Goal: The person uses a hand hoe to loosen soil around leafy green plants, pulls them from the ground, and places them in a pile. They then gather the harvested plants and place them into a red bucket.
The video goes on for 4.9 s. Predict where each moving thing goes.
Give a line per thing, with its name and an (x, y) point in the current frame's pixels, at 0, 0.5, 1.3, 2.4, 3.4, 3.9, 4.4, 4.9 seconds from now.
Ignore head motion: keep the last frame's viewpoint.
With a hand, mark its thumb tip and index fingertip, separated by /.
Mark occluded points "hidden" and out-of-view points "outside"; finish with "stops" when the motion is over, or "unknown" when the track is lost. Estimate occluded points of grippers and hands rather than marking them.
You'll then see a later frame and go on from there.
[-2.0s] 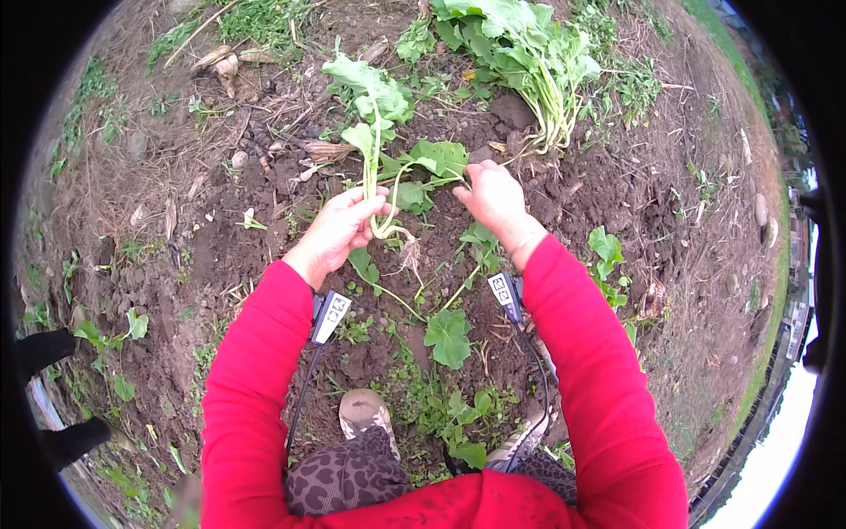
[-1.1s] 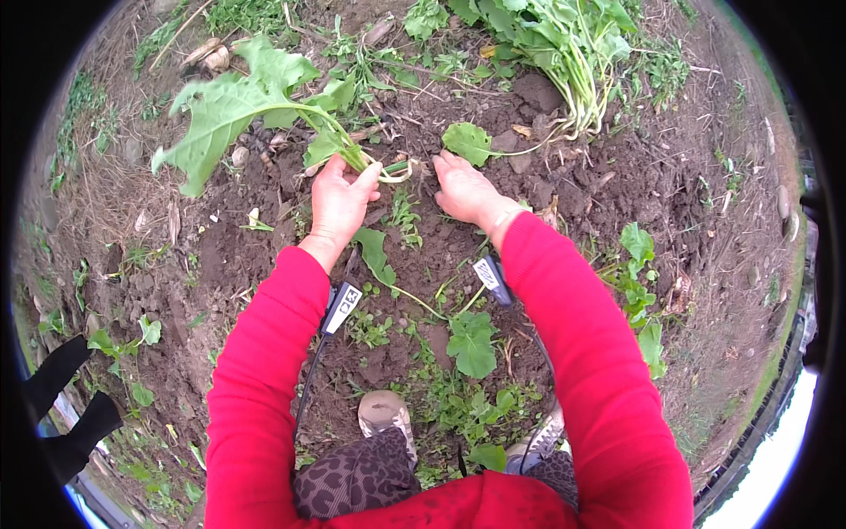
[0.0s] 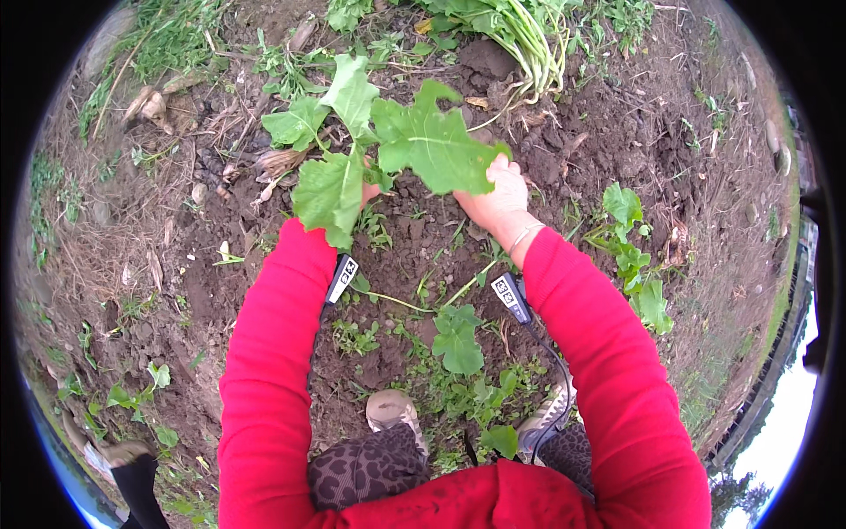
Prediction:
large-leaved green seedling: (364, 139) (359, 134) (372, 151) (377, 161) stops
small green seedling: hidden hidden hidden hidden hidden (569, 27) outside (242, 389)
left hand: (381, 182)/(369, 156) (382, 186)/(369, 161) (384, 181)/(374, 160) (353, 171)/(360, 157) (286, 313)/(280, 299) (278, 349)/(272, 338) (230, 395)/(225, 387) (286, 414)/(299, 399)
right hand: (464, 192)/(484, 158) (417, 195)/(437, 175) (391, 159)/(390, 153) (426, 206)/(422, 179) (614, 67)/(605, 70) (573, 40)/(578, 44) outside/(581, 3) (310, 410)/(299, 401)

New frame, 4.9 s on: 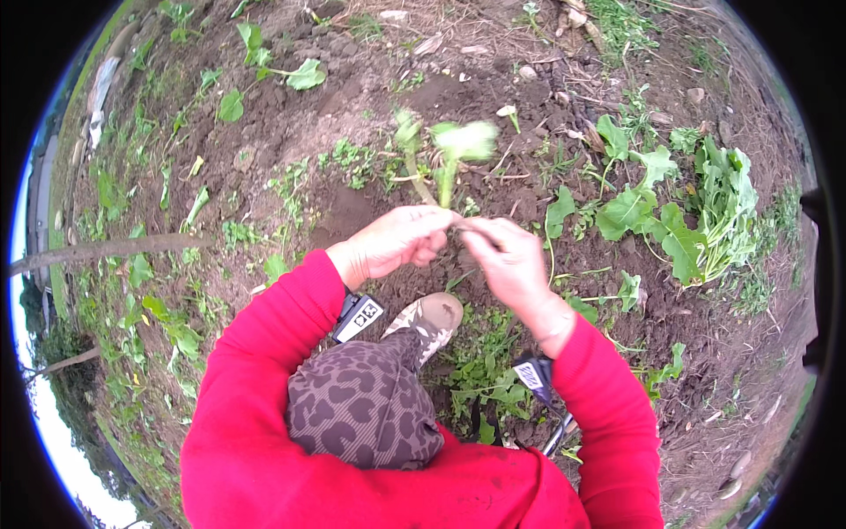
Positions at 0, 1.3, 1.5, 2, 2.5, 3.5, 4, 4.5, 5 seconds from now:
small green seedling: (447, 161) (361, 218) (361, 222) (361, 238) (362, 264) (347, 241) (337, 232) (332, 211) (331, 211)
left hand: (446, 216)/(460, 223) (362, 241)/(356, 234) (363, 245)/(358, 237) (361, 256)/(358, 243) (353, 264)/(360, 246) (349, 256)/(352, 233) (342, 244)/(344, 229) (332, 227)/(332, 218) (314, 213)/(316, 206)
right hand: (468, 238)/(464, 224) (391, 271)/(388, 257) (414, 268)/(414, 229) (436, 234)/(436, 206) (402, 207)/(394, 179) (384, 268)/(395, 244) (385, 246)/(384, 241) (375, 234)/(372, 213) (378, 279)/(376, 277)

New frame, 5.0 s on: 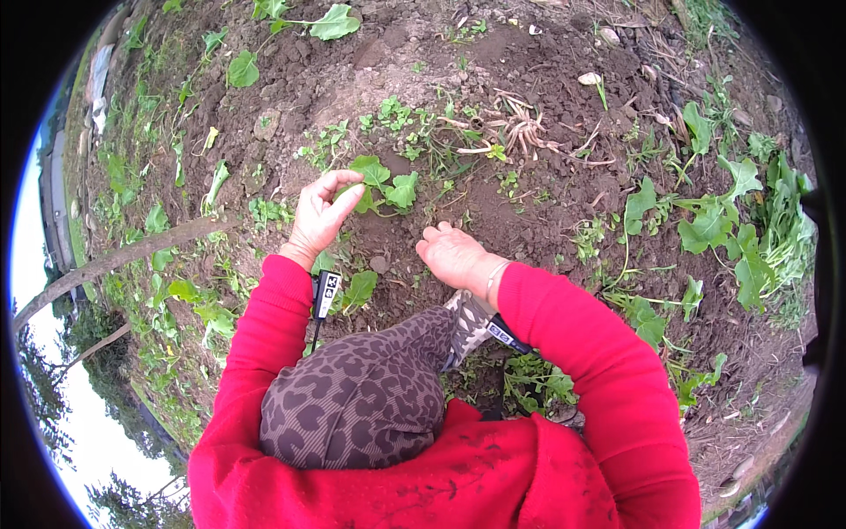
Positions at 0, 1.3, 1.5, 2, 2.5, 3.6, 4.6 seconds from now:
broad-leaved seedling with curved root: hidden hidden (776, 267) (805, 269) outside outside (522, 2)
left hand: (359, 191)/(360, 181) (584, 170)/(588, 162) (574, 169)/(581, 162) (560, 163)/(561, 152) (514, 106)/(544, 92) (482, 49)/(461, 46) (498, 80)/(480, 71)
right hand: (433, 258)/(429, 254) (762, 300)/(756, 300) (754, 266)/(749, 268) (802, 282)/(795, 277) (556, 136)/(534, 142) (518, 100)/(532, 101) (555, 107)/(593, 85)

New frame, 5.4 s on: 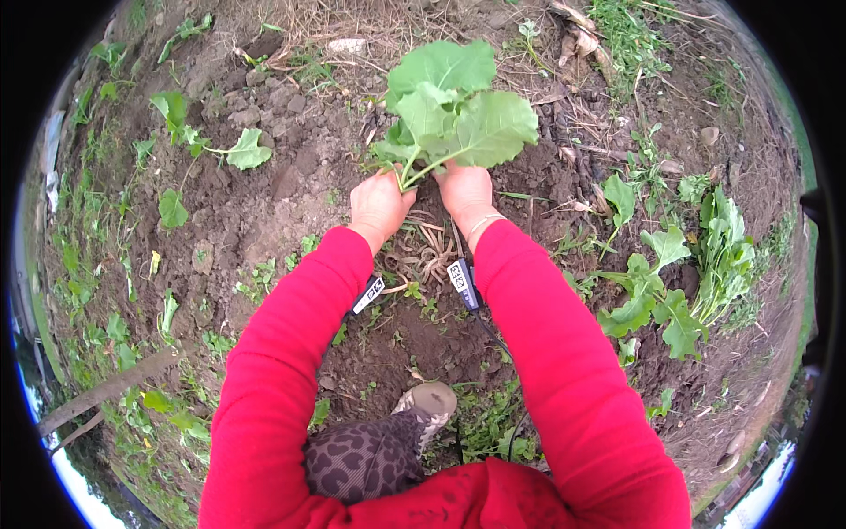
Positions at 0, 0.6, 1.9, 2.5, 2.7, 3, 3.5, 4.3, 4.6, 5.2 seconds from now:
broad-leaved seedling with curved root: (436, 122) (411, 148) (407, 177) stops
metal hand hoe: (566, 456) (566, 456) (566, 456) (566, 456) (566, 456) (573, 455) (576, 449) (675, 494) (697, 465) (714, 435)
left hand: (416, 192)/(398, 184) (406, 206)/(393, 175) (379, 228)/(358, 188) (523, 289)/(537, 242) (562, 345)/(584, 332) (498, 376)/(514, 350) (591, 409)/(606, 383) (692, 356)/(693, 338) (679, 312)/(679, 291) (679, 285)/(672, 259)
right hand: (435, 174)/(441, 162) (446, 207)/(446, 191) (576, 312)/(570, 292) (642, 516)/(640, 517) (595, 526)/(595, 522) (543, 481)/(550, 473) (559, 469)/(560, 462) (646, 488)/(641, 490) (674, 455)/(667, 457) (672, 439)/(670, 440)

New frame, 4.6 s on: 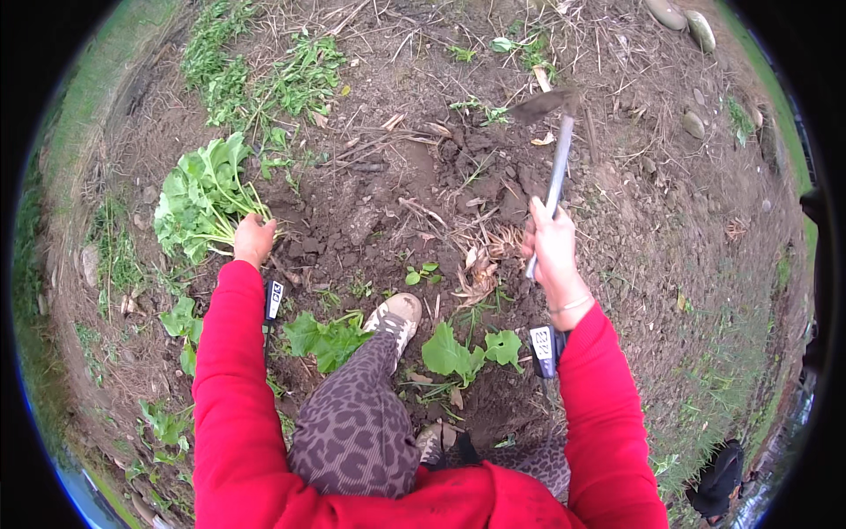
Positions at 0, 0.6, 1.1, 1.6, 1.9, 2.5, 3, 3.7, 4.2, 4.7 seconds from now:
metal hand hoe: (562, 152) (503, 105) (455, 196) (556, 77) (477, 171) (475, 170) (489, 181) (492, 193) (497, 170) (497, 193)
green seedling with long pale stem: hidden (234, 190) (217, 190) (211, 158) (267, 134) (319, 115) (409, 95) (467, 116) (459, 119) (455, 114)
left hand: (272, 222)/(258, 220) (266, 206)/(243, 221) (259, 201)/(262, 207) (246, 164)/(257, 155) (320, 161)/(330, 153) (380, 164)/(379, 162) (427, 148)/(423, 139) (435, 161)/(439, 146) (437, 165)/(440, 150) (434, 162)/(434, 152)
right hand: (532, 203)/(535, 216) (494, 203)/(505, 202) (480, 255)/(488, 254) (501, 166)/(511, 175) (472, 228)/(479, 235) (468, 228)/(474, 236) (471, 244)/(475, 255) (469, 257)/(472, 269) (476, 229)/(484, 240) (475, 263)/(482, 271)

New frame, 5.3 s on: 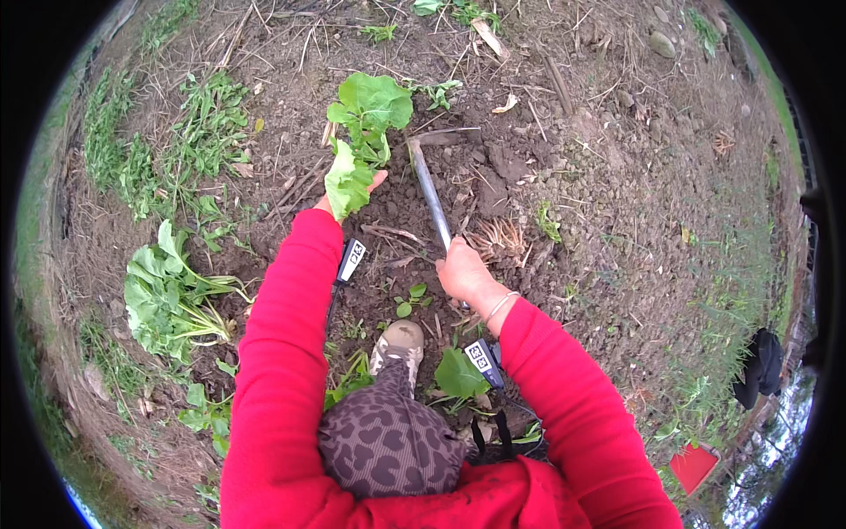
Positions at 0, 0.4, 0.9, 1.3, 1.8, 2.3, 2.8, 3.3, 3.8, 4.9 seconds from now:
metal hand hoe: (427, 185) (418, 198) (428, 237) (437, 222) (437, 229) (437, 229) (437, 229) (437, 229) (437, 229) hidden
green seedling with long pale stem: (362, 132) (362, 120) (347, 120) stops
bunch of leafy seedlings: (171, 296) (171, 296) (171, 296) (171, 296) (171, 296) (171, 296) (171, 296) (169, 295) (158, 316) (142, 322)
left hand: (379, 161)/(367, 147) (383, 162)/(374, 154) (350, 214)/(342, 201) (272, 302)/(266, 287) (245, 491)/(238, 483) (225, 462)/(217, 451) (209, 324)/(218, 321) (198, 313)/(210, 308) (187, 332)/(194, 312) (175, 358)/(168, 335)
right hand: (442, 254)/(456, 248) (440, 272)/(453, 265) (470, 306)/(480, 297) (501, 258)/(505, 251) (497, 237)/(500, 228) (502, 243)/(505, 226) (395, 270)/(403, 250) (246, 286)/(247, 257) (216, 319)/(216, 302) (229, 189)/(233, 177)

